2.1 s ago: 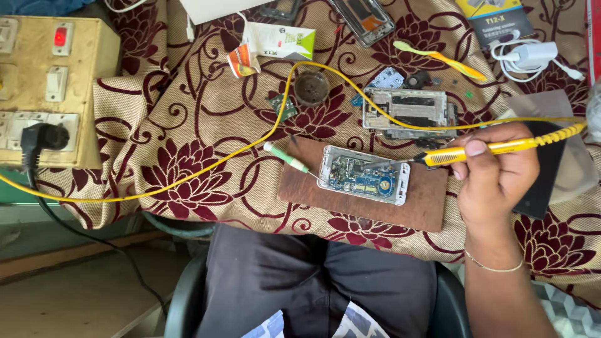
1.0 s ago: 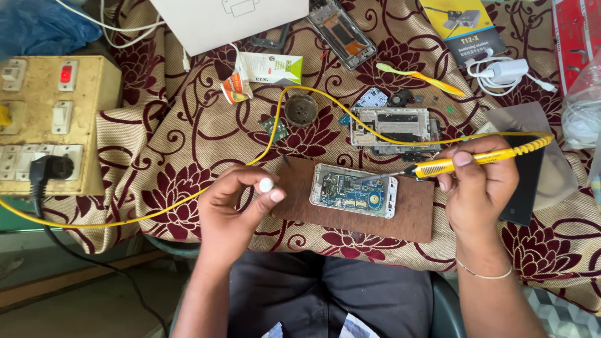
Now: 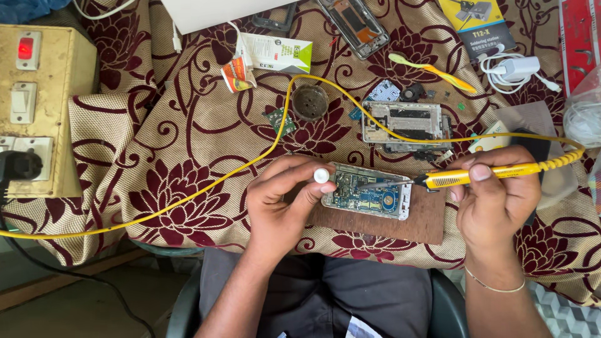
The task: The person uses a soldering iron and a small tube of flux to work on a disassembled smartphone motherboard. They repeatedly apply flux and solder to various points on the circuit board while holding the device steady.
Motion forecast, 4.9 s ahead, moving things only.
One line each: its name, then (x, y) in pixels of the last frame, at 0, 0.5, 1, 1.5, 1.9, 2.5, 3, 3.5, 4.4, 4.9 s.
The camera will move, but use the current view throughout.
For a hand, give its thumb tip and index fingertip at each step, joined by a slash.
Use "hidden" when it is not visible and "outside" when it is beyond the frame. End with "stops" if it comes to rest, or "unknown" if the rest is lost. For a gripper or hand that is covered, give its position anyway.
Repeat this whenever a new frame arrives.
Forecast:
yellow soldering iron: (456, 177) (455, 176) (453, 175) (442, 174) (438, 178) (436, 175) (435, 177) stops
green and white screwdriver: (321, 177) (323, 178) (325, 179) (336, 181) (329, 174) (320, 177) (331, 182) (328, 182) (324, 180) (323, 179)
right hand: (480, 166)/(480, 172) (479, 164)/(479, 171) (477, 164)/(477, 171) (465, 166)/(466, 168) (457, 171)/(458, 171) (451, 167)/(454, 168) (452, 170)/(455, 170) (452, 169)/(455, 169) (448, 172)/(451, 172) (452, 172)/(455, 173)

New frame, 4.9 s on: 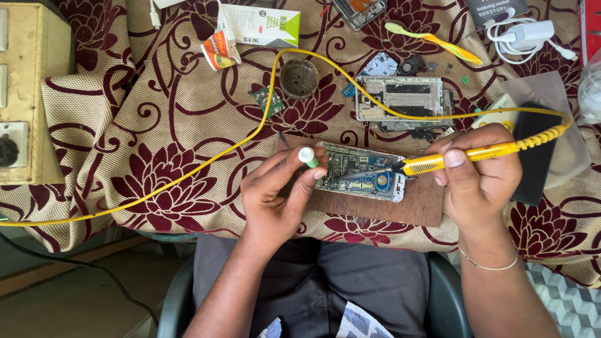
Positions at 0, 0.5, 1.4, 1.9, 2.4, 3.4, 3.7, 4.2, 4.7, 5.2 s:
yellow soldering iron: (435, 162) (438, 161) (434, 163) (435, 161) (434, 162) (442, 158) (442, 158) (441, 155) (435, 153) (435, 150)
right hand: (452, 152)/(455, 154) (453, 150)/(455, 152) (450, 150)/(453, 151) (453, 148)/(455, 150) (453, 148)/(456, 150) (460, 143)/(462, 146) (459, 142)/(462, 146) (459, 140)/(463, 145) (458, 136)/(460, 141) (455, 133)/(457, 137)

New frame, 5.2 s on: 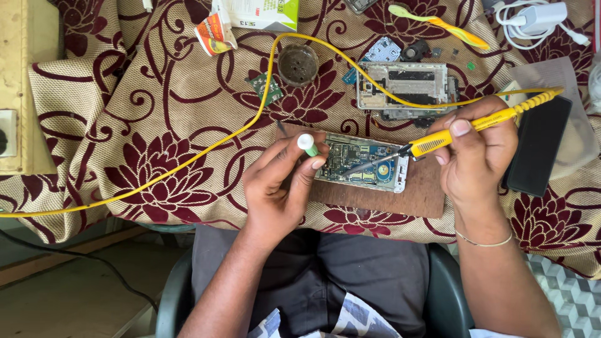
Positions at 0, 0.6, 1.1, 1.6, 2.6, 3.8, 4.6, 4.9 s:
yellow soldering iron: (440, 140) (434, 142) (436, 141) (434, 142) (429, 150) (444, 146) (440, 143) (446, 138)
right hand: (462, 122)/(464, 127) (456, 124)/(456, 129) (459, 122)/(459, 127) (455, 124)/(456, 127) (451, 135)/(454, 138) (466, 131)/(467, 134) (464, 125)/(465, 130) (469, 118)/(468, 127)

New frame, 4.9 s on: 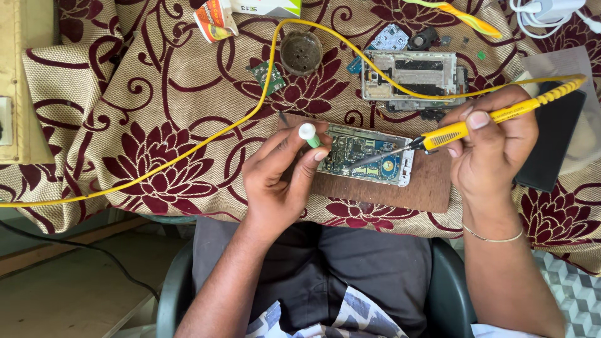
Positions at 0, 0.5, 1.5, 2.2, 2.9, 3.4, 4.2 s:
right hand: (479, 112)/(478, 120) (472, 115)/(471, 122) (472, 115)/(472, 123) (472, 117)/(472, 122) stops

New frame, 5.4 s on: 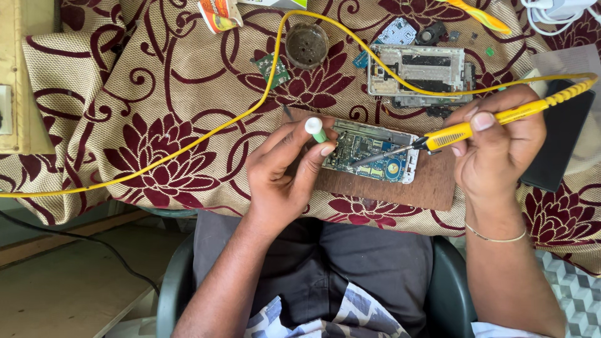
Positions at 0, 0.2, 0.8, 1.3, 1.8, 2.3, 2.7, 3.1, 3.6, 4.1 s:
yellow soldering iron: (457, 133) (458, 133) (455, 135) (449, 135) (450, 135) (448, 135) (448, 137) (448, 136) (444, 140) (453, 147)
right hand: (484, 114)/(485, 117) (483, 114)/(484, 117) (482, 116)/(480, 119) (475, 117)/(473, 121) (476, 117)/(475, 121) (475, 118)/(473, 123) (471, 120)/(472, 124) (472, 118)/(473, 123) (466, 124)/(467, 128) (476, 133)/(480, 132)

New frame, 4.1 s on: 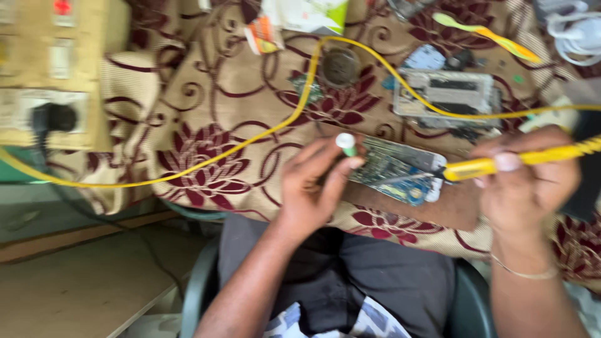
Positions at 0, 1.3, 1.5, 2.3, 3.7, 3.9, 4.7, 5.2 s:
yellow soldering iron: (479, 168) (488, 160) (484, 161) (479, 166) (479, 164) (478, 162) (475, 164) (473, 163)

